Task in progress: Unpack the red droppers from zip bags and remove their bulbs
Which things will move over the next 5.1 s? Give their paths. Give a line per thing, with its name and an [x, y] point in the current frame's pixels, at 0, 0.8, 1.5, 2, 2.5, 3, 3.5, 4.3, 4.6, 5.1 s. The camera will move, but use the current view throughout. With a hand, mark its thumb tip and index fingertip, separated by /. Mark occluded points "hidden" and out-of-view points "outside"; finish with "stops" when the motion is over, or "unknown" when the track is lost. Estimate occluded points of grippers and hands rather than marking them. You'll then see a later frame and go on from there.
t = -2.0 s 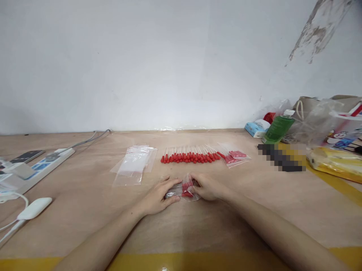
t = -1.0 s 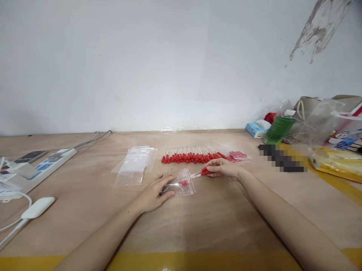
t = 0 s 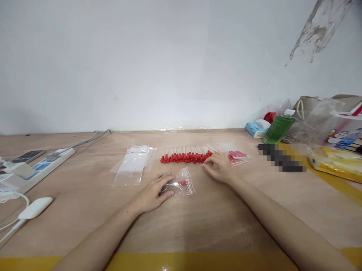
clear zip bag: [178, 184] [179, 185] [179, 188] [179, 189] [176, 190] [166, 173] [136, 163] [133, 164] stops
clear zip bag: [235, 154] [235, 154] [235, 154] [235, 154] [235, 154] [235, 153] [251, 141] [181, 198] [182, 186] [188, 183]
red-bulb dropper: [180, 183] [215, 149] [212, 153] [212, 152] hidden hidden hidden hidden hidden hidden
left hand: [173, 192]/[176, 177] [174, 197]/[177, 177] [174, 200]/[178, 180] [175, 202]/[178, 179] [166, 179]/[165, 172] [152, 169]/[148, 169] [124, 163]/[116, 163] [182, 184]/[182, 177] [179, 180]/[180, 177] [181, 180]/[178, 177]
right hand: [203, 165]/[204, 163] [218, 150]/[218, 150] [213, 154]/[213, 154] [198, 168]/[201, 170] [196, 166]/[198, 162] [238, 156]/[246, 159] [257, 141]/[256, 140] [185, 190]/[188, 188] [186, 192]/[181, 175] [192, 177]/[184, 174]

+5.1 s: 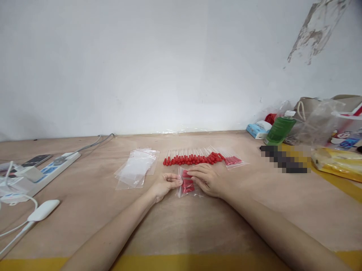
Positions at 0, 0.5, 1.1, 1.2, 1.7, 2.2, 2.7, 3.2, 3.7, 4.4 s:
bunch of red-bulb droppers: hidden hidden hidden hidden hidden hidden [190, 177] [188, 178] [185, 179] [158, 156]
left hand: [184, 182]/[181, 179] [185, 185]/[182, 181] [181, 181]/[187, 175] [182, 180]/[185, 179] [181, 184]/[179, 187] [177, 180]/[181, 183] [183, 178]/[186, 175] [185, 180]/[184, 178] [186, 180]/[185, 182] [158, 156]/[157, 156]
right hand: [194, 179]/[187, 176] [183, 180]/[175, 181] [187, 177]/[184, 180] [187, 178]/[183, 181] [184, 180]/[185, 184] [192, 170]/[187, 172] [203, 191]/[202, 177] [201, 187]/[199, 176] stops

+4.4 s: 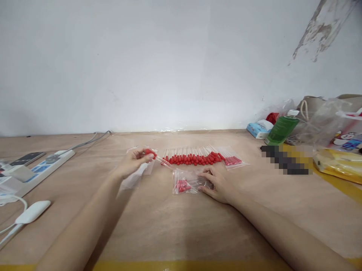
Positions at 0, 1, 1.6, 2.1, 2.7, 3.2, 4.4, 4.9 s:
bunch of red-bulb droppers: [155, 156] [165, 157] [164, 159] [164, 159] [164, 159] hidden hidden hidden
pair of red-bulb droppers: [186, 184] [186, 184] [184, 185] [179, 186] [133, 156] [159, 160] stops
red-bulb dropper: [186, 189] [186, 189] [186, 189] [186, 189] [186, 189] [186, 189] [187, 190] [138, 155]
left hand: [155, 157]/[155, 156] [163, 162]/[166, 151] [182, 189]/[187, 183] [176, 190]/[180, 184] [136, 158]/[133, 154] [160, 163]/[162, 159] [186, 195]/[188, 193] [141, 157]/[140, 154]

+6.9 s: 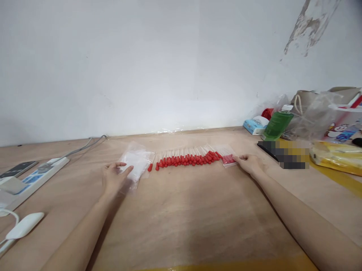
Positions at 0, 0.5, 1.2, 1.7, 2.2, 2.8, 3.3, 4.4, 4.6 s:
clear zip bag: [228, 157] [234, 146] [182, 193] [179, 191] [178, 204] [174, 206] [174, 209] [182, 191] [182, 190]
left hand: [132, 168]/[126, 167] [134, 167]/[129, 166] [185, 204]/[192, 183] [180, 188]/[186, 177] [186, 191]/[190, 191] [182, 190]/[188, 190] [185, 195]/[191, 195] [184, 201]/[185, 181] [184, 201]/[187, 183]
right hand: [233, 156]/[239, 160] [243, 148]/[246, 149] [189, 179]/[192, 167] [188, 189]/[193, 176] [186, 199]/[190, 184] [190, 199]/[186, 184] [190, 201]/[187, 187] [193, 186]/[188, 186] [194, 191]/[191, 186]

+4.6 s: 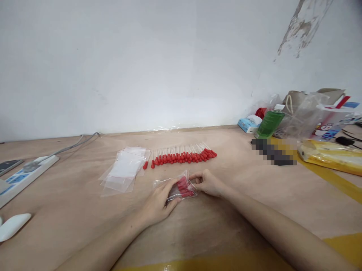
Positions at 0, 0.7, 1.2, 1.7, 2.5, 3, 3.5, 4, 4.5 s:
pair of red-bulb droppers: [181, 183] [184, 184] [196, 170] [217, 144] [209, 151] [206, 154] [208, 153] hidden hidden
red-bulb dropper: hidden hidden [188, 183] [188, 183] [188, 183] [188, 183] [188, 182] [208, 152] [213, 150]
right hand: [189, 188]/[186, 184] [185, 181]/[188, 179] [201, 169]/[203, 163] [217, 148]/[218, 145] [208, 153]/[208, 151] [201, 156]/[202, 153] [192, 187]/[190, 182] [216, 148]/[216, 149] [211, 151]/[212, 150]

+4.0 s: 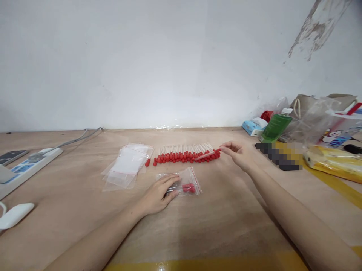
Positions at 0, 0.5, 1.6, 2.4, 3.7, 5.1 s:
clear zip bag: [182, 183] [182, 182] [194, 206] [192, 192] [184, 188] [176, 198]
pair of red-bulb droppers: [186, 188] [186, 188] [185, 195] [183, 185] [146, 171] [153, 159]
left hand: [177, 192]/[182, 179] [178, 191]/[182, 180] [174, 191]/[182, 192] [177, 188]/[177, 183] [143, 170]/[141, 166] [171, 198]/[165, 191]
right hand: [220, 149]/[220, 149] [214, 152]/[215, 151] [191, 197]/[185, 181] [191, 190]/[190, 182] [194, 197]/[188, 177] [187, 199]/[183, 185]

